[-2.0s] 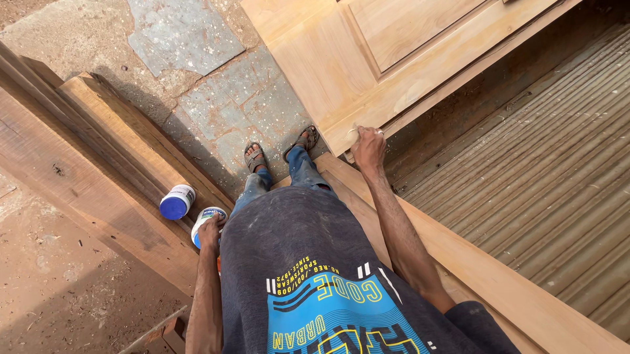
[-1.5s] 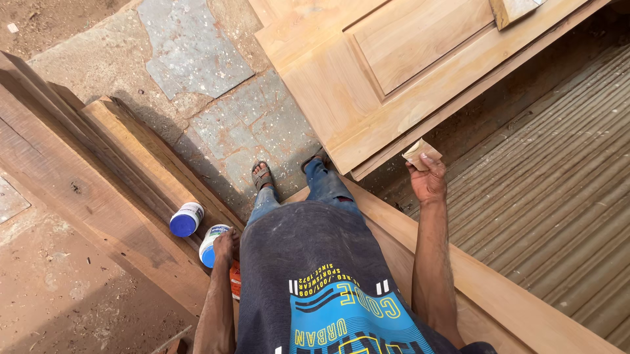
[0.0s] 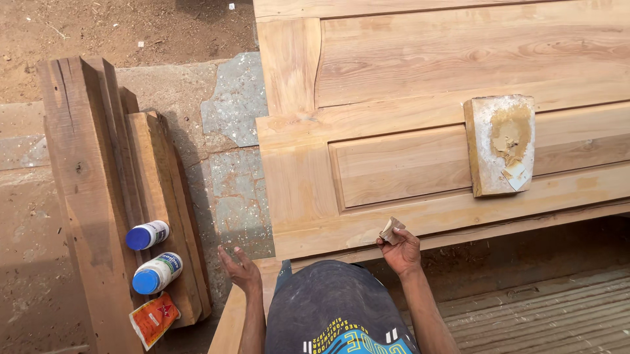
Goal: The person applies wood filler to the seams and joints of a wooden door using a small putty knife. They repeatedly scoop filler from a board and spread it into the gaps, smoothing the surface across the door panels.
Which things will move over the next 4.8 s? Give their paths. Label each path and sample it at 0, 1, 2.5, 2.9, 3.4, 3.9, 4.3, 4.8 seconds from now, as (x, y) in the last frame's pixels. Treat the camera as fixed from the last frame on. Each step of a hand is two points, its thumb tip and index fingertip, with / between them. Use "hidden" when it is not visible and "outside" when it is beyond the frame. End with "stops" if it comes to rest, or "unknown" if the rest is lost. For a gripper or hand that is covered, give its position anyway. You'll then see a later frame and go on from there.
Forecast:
small flat putty scraper: (392, 231) (377, 136) (347, 158) (336, 166) (495, 213) (531, 208) (523, 195) (450, 205)
wooden board with wood filler: (500, 145) (500, 145) (500, 145) (500, 145) (500, 145) (506, 142) (485, 145) (385, 207)
left hand: (237, 246)/(220, 245) (310, 167)/(287, 158) (312, 166)/(286, 156) (312, 164)/(287, 154) (318, 162)/(293, 152) (515, 109)/(505, 86) (518, 93)/(485, 103) (366, 197)/(357, 222)
right hand: (397, 227)/(395, 221) (386, 143)/(382, 137) (355, 164)/(348, 152) (342, 167)/(355, 173) (500, 214)/(497, 206) (540, 205)/(527, 198) (529, 190)/(520, 186) (454, 202)/(446, 203)

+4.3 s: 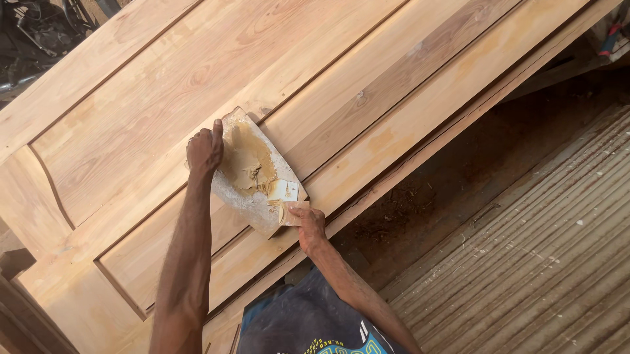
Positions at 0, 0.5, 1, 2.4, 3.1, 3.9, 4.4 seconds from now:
small flat putty scraper: (294, 212) (209, 278) (156, 323) (176, 248) (167, 271) (155, 287) (151, 293)
wooden board with wood filler: (248, 173) (165, 305) (141, 352) (180, 336) (187, 342) outside outside
left hand: (217, 121)/(212, 138) (75, 350)/(124, 349) outside outside outside outside outside
right hand: (293, 206)/(291, 202) (208, 274)/(210, 275) (149, 318)/(156, 318) (181, 248)/(176, 245) (172, 270)/(164, 268) (168, 288)/(154, 284) (165, 300)/(152, 293)

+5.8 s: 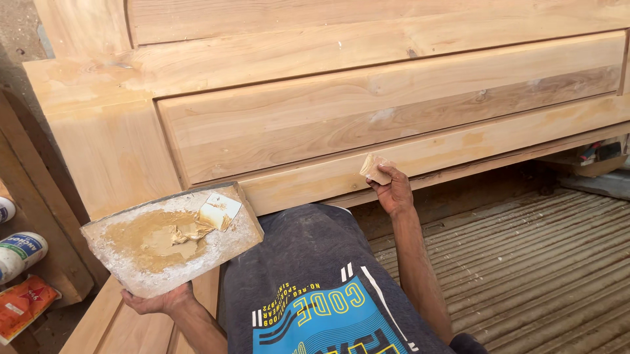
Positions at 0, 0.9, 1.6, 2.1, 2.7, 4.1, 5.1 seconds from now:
small flat putty scraper: (376, 169) (298, 136) (351, 116) (369, 100) (382, 89) (435, 187) (393, 113)
wooden board with wood filler: (172, 237) (180, 239) (181, 227) (190, 228) (210, 217) (246, 176) (246, 176)
left hand: (121, 294)/(120, 262) (129, 293)/(125, 259) (121, 281)/(119, 244) (133, 279)/(130, 245) (150, 265)/(147, 234) (169, 212)/(216, 222) (304, 201)/(315, 223)
right hand: (382, 165)/(380, 160) (305, 145)/(299, 130) (356, 118)/(353, 117) (372, 110)/(375, 94) (384, 96)/(381, 84) (441, 186)/(438, 180) (394, 120)/(397, 108)

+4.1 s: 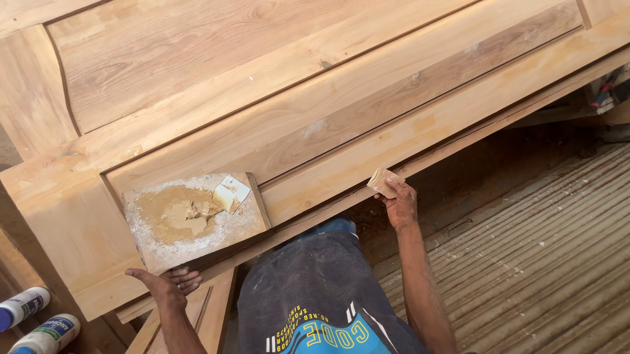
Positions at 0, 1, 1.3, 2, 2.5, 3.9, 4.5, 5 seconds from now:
small flat putty scraper: (385, 182) (320, 123) (307, 139) (411, 81) (407, 82) (459, 54) (488, 71) (482, 76)
left hand: (129, 273)/(184, 272) (249, 232)/(272, 250) (252, 221)/(263, 246) (329, 206)/(337, 214) (342, 183)/(347, 197) (341, 171)/(346, 184) (341, 187)/(347, 199) (348, 182)/(352, 192)
right hand: (389, 179)/(387, 175) (323, 130)/(322, 117) (311, 146)/(307, 136) (417, 98)/(411, 86) (407, 90)/(402, 82) (461, 56)/(462, 51) (491, 78)/(491, 69) (481, 80)/(480, 73)

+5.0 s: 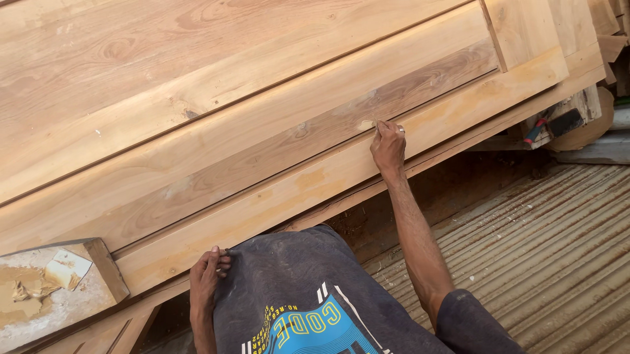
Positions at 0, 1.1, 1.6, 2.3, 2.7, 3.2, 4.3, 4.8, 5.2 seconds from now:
small flat putty scraper: (377, 126) (224, 214) (46, 302) (56, 294) (223, 172) (188, 119) (171, 82) (160, 95) (178, 90)
left hand: (215, 247)/(227, 253) (177, 296)/(191, 299) outside (102, 350)/(131, 348) (156, 213)/(168, 232) (153, 156)/(121, 158) unknown
right hand: (376, 130)/(376, 122) (226, 209)/(226, 211) (68, 306)/(50, 302) (54, 296)/(64, 298) (226, 166)/(219, 166) (198, 129)/(180, 110) (181, 80)/(166, 82) (166, 80)/(157, 94) (184, 91)/(178, 90)

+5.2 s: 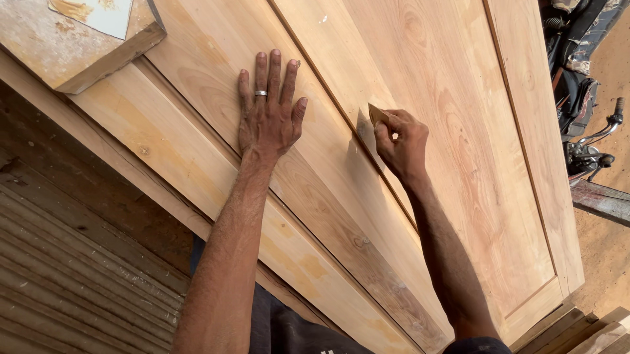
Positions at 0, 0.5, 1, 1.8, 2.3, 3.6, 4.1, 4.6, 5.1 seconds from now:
small flat putty scraper: (379, 116) (352, 106) (360, 114) (370, 142) (368, 144) (374, 149) (368, 160) (398, 164) (363, 128)
left hand: (303, 98)/(292, 61) (304, 101)/(293, 65) (306, 108)/(289, 66) (320, 118)/(292, 65) (317, 109)/(291, 59) (318, 117)/(294, 67) (316, 108)/(294, 62) stops
right hand: (380, 124)/(377, 114) (365, 120)/(364, 103) (357, 130)/(357, 110) (386, 150)/(365, 138) (375, 150)/(362, 133) (383, 162)/(378, 141) (360, 176)/(376, 155) (388, 179)/(402, 167) (366, 131)/(359, 141)

